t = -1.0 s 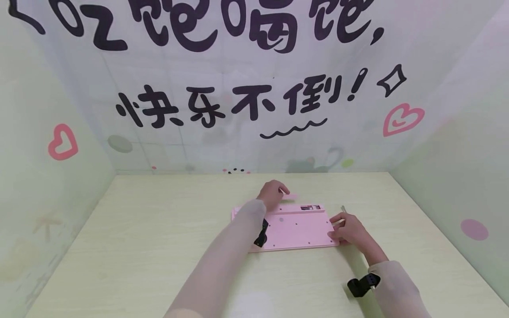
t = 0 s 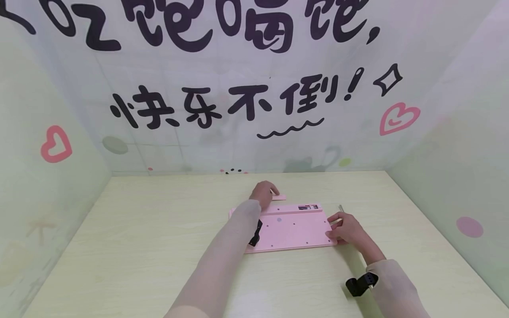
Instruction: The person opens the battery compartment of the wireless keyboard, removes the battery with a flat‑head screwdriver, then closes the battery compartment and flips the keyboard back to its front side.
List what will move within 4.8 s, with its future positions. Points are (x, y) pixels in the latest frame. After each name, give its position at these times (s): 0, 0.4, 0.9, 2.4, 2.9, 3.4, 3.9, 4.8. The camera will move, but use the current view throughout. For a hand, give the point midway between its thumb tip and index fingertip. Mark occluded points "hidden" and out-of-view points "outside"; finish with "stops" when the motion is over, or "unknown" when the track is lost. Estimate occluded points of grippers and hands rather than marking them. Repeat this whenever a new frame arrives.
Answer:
left hand: (276, 195) (275, 197) (274, 196) (277, 209) stops
right hand: (329, 230) (329, 230) (330, 230) (330, 231) (330, 231) (330, 231) (330, 225) (345, 212)

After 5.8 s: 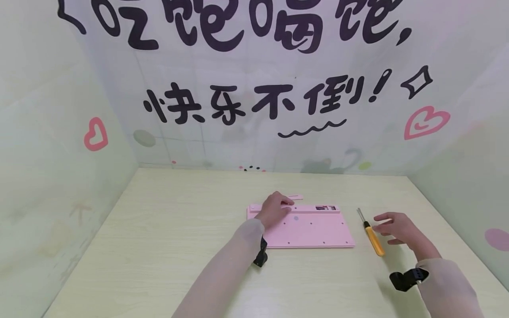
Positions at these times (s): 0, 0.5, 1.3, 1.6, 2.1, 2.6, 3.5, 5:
orange-handled screwdriver: (371, 232) (371, 232) (370, 232) (370, 232) (368, 225) (361, 219) (356, 215) (356, 207)
right hand: (377, 226) (375, 234) (373, 236) (372, 235) (370, 229) (363, 223) (360, 218) (360, 209)

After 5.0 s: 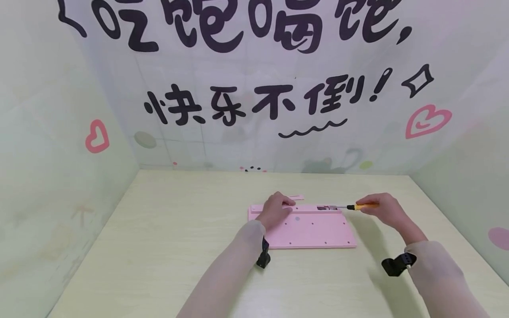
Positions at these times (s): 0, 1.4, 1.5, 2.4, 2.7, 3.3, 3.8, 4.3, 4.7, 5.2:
orange-handled screwdriver: (357, 207) (352, 199) (352, 198) (343, 195) (345, 196) (354, 206) (355, 202) (351, 199) (342, 195) (352, 201)
right hand: (362, 209) (355, 200) (355, 199) (345, 193) (347, 195) (358, 205) (359, 203) (354, 199) (345, 194) (356, 202)

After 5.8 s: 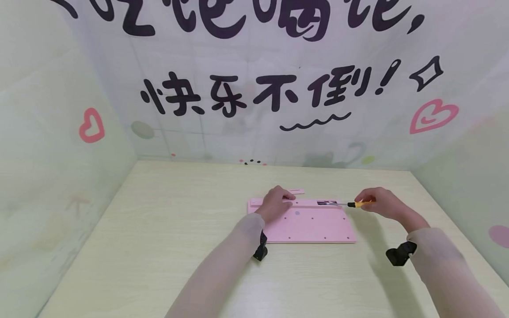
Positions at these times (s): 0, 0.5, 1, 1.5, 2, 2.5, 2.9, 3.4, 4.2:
orange-handled screwdriver: (357, 204) (358, 213) (361, 215) (368, 218) (372, 221) (372, 225) stops
left hand: (295, 203) (296, 203) (309, 205) (320, 207) (325, 205) (327, 205) (327, 207) (330, 207) (332, 206)
right hand: (362, 206) (362, 217) (364, 220) (372, 223) (376, 226) (376, 229) stops

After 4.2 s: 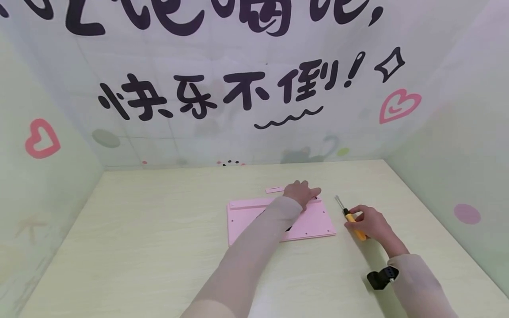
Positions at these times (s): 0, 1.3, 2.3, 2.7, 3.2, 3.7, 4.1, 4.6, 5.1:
small dark battery: (313, 198) (312, 197) (309, 196) (308, 195) (309, 194) (306, 191) (297, 189) (284, 188) (267, 190)
left hand: (311, 201) (312, 200) (309, 195) (310, 197) (313, 196) (310, 193) (301, 191) (288, 192) (270, 193)
right hand: (352, 221) (320, 211) stops

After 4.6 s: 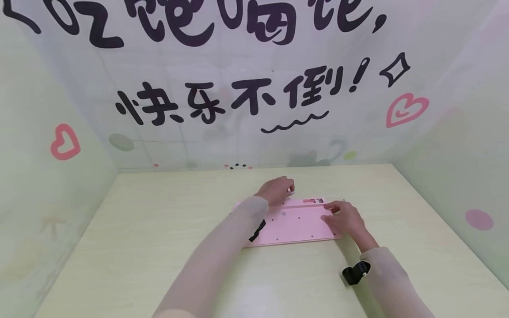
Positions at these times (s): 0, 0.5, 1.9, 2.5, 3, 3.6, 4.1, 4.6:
small dark battery: (289, 191) (273, 192) (264, 195) (263, 195) (262, 195) stops
left hand: (294, 194) (277, 196) (265, 196) (265, 196) (264, 197) (263, 204) stops

